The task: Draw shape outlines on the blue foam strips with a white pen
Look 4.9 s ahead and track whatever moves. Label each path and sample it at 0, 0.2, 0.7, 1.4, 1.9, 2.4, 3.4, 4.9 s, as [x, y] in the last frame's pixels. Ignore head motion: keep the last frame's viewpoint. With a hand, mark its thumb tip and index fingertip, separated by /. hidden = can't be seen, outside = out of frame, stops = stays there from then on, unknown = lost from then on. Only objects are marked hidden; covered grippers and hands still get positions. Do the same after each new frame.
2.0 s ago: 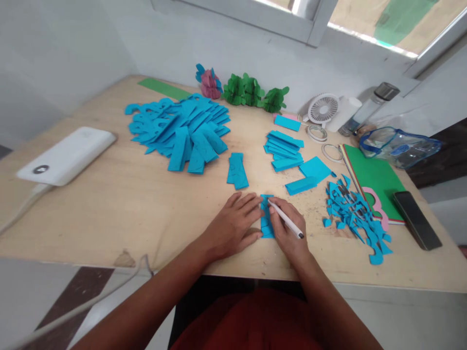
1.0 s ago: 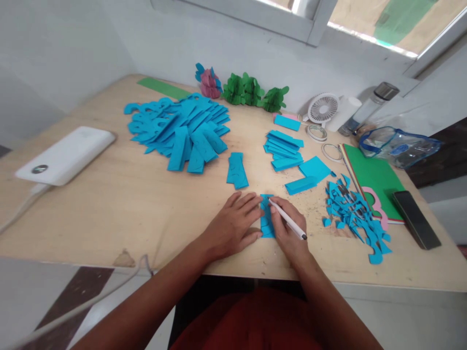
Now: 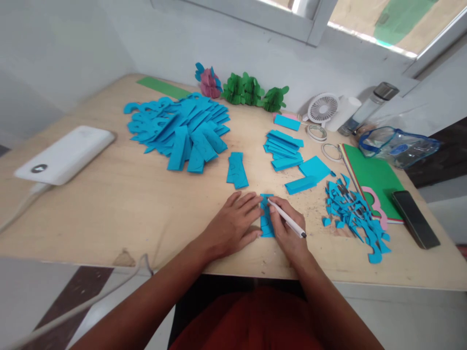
right hand: [274, 209]/[267, 201] [273, 209]/[267, 202] [273, 209]/[267, 201] [274, 208]/[269, 201] [274, 210]/[268, 205] [273, 209]/[270, 210] [274, 209]/[270, 211] [270, 211]/[268, 213]

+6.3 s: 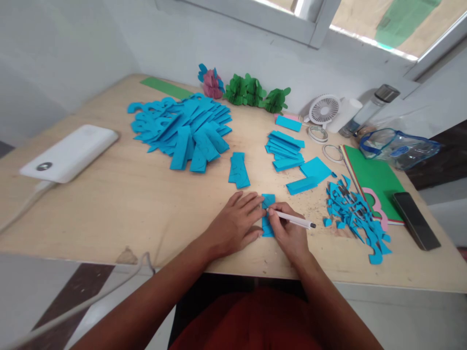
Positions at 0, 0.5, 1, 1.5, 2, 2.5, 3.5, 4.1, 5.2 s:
right hand: [271, 212]/[268, 214] [272, 211]/[268, 213] [271, 211]/[268, 214] [272, 210]/[269, 213] [274, 210]/[268, 207] stops

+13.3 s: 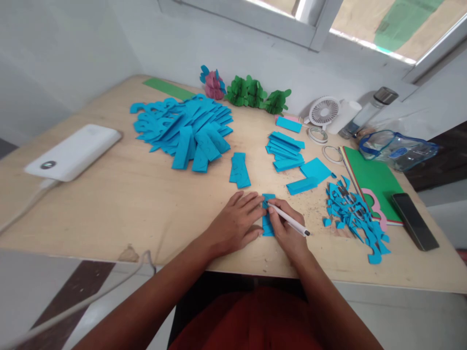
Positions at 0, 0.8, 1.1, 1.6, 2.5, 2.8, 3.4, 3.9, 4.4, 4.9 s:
white pen: [288, 218] [290, 219] [287, 230] [283, 227] [281, 226] stops

